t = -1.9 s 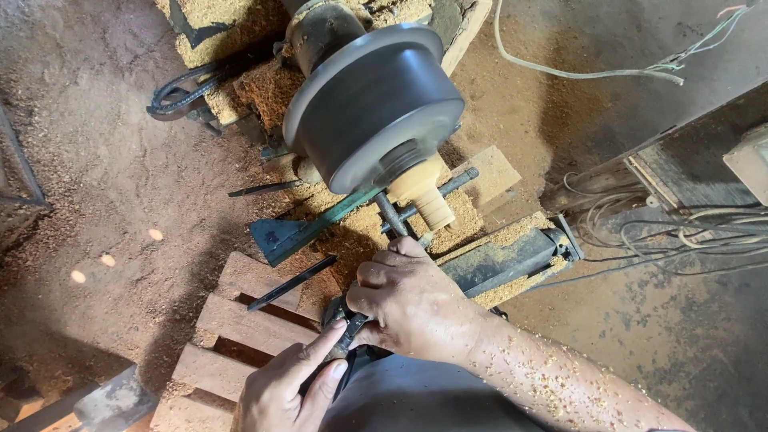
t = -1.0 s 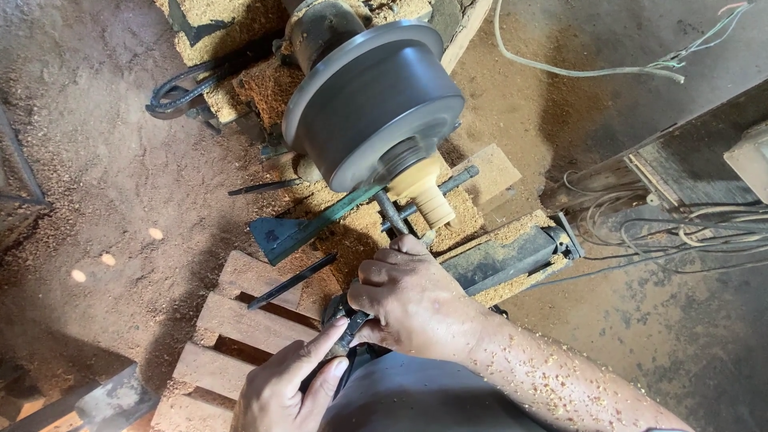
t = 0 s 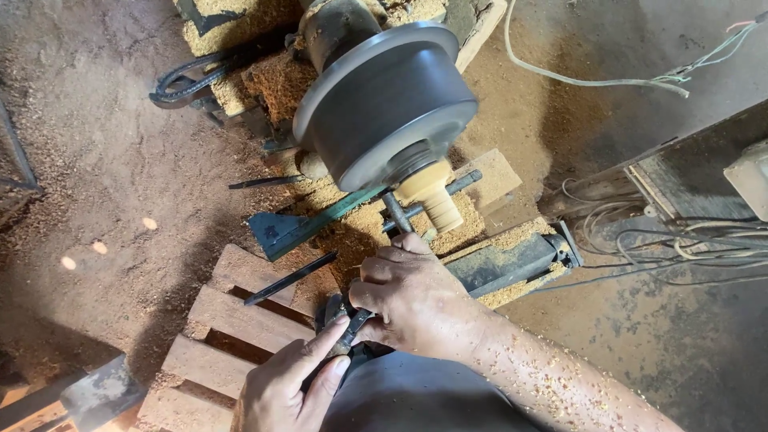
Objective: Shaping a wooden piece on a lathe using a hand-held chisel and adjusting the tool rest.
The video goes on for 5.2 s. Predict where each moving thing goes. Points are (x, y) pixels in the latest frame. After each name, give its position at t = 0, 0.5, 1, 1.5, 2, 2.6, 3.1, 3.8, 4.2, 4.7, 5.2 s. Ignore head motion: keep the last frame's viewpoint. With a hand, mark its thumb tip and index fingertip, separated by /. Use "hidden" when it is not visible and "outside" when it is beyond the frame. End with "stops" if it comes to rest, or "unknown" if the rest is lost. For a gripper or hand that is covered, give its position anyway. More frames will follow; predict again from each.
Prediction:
dark metal chisel with wooden handle: (354, 326) (354, 327) (351, 323) (342, 316) (320, 320) (312, 321) (287, 301) (312, 299) (319, 295) (322, 292) (325, 291)
left hand: (344, 359)/(342, 317) (344, 359)/(341, 318) (341, 356)/(341, 315) (327, 351)/(331, 306) (296, 359)/(321, 304) (283, 349)/(320, 294) (260, 326)/(306, 282) (282, 326)/(325, 284) (296, 321)/(330, 281) (300, 318)/(333, 276) (302, 318)/(334, 277)
right hand: (349, 326)/(365, 308) (348, 335)/(361, 305) (347, 326)/(362, 304) (333, 331)/(347, 297) (311, 346)/(334, 305) (296, 359)/(331, 310) (259, 337)/(300, 290) (311, 288)/(319, 263) (330, 268)/(333, 271) (341, 261)/(339, 270) (347, 263)/(342, 268)

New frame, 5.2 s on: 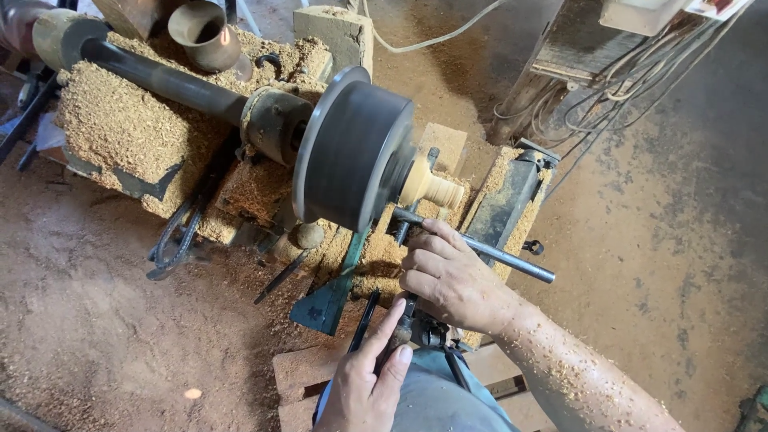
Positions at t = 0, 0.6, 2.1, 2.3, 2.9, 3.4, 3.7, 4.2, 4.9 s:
right hand: (409, 278)/(407, 285) (406, 280)/(409, 284) (411, 280)/(412, 286) (412, 279)/(411, 285) (397, 295)/(409, 286) stops

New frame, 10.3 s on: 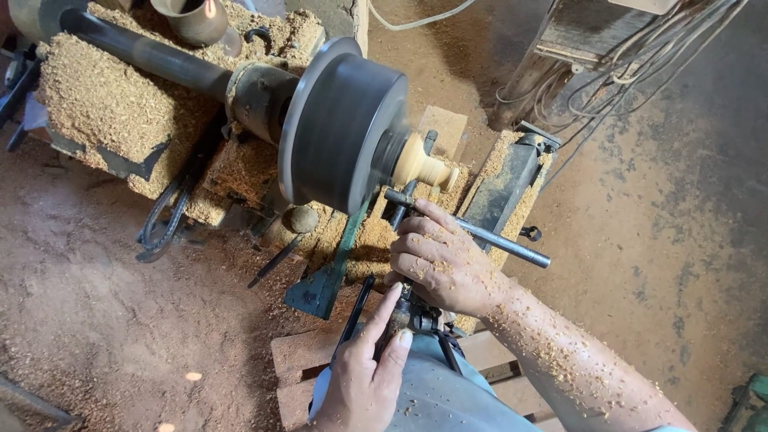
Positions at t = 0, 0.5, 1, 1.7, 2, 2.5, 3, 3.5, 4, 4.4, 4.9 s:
dark metal chisel with wooden handle: (403, 295) (405, 295) (406, 298) (411, 297) (412, 299) (409, 301) (408, 299) (409, 297) (406, 302) (410, 321) (446, 324)
left hand: (403, 333)/(400, 284) (403, 333)/(402, 285) (402, 336)/(402, 286) (404, 337)/(408, 287) (406, 337)/(404, 287) (405, 338)/(404, 289) (405, 339)/(404, 290) (408, 334)/(403, 287) (404, 340)/(401, 289) (410, 356)/(402, 304) (450, 357)/(435, 304)
right hand: (386, 269)/(397, 268) (384, 274)/(397, 265) (384, 278)/(397, 268) (387, 279)/(405, 267) (386, 281)/(404, 268) (384, 285)/(402, 271) (384, 283)/(399, 270) (383, 278)/(399, 267) (392, 281)/(399, 275) (422, 345)/(398, 300) (462, 362)/(441, 314)

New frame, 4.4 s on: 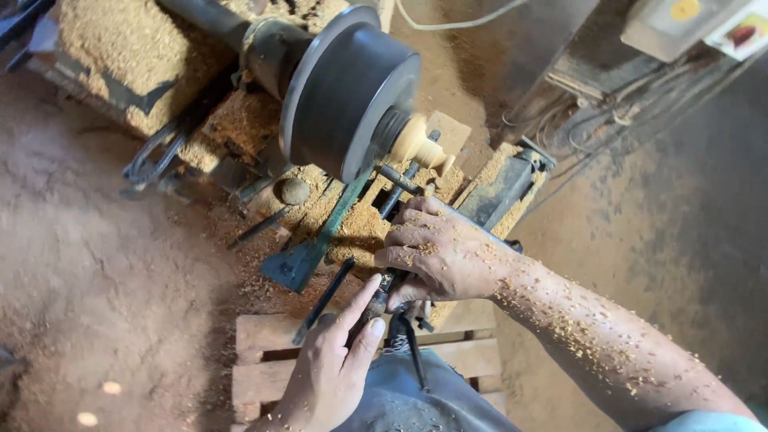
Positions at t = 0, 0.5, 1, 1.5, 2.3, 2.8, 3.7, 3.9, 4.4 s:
dark metal chisel with wooden handle: (383, 288) (417, 296) (421, 286) (422, 284) (422, 283) (421, 287) (415, 285) (414, 283) (412, 279)
left hand: (377, 323)/(378, 276) (415, 329)/(410, 278) (417, 316)/(412, 270) (417, 316)/(411, 274) (418, 316)/(411, 275) (419, 319)/(412, 278) (415, 316)/(408, 273) (412, 314)/(405, 271) (409, 308)/(402, 265)
right hand: (391, 307)/(375, 264) (427, 329)/(414, 286) (428, 316)/(423, 277) (434, 315)/(425, 278) (433, 310)/(425, 276) (429, 316)/(420, 278) (425, 310)/(410, 275) (421, 308)/(407, 273) (422, 303)/(405, 269)

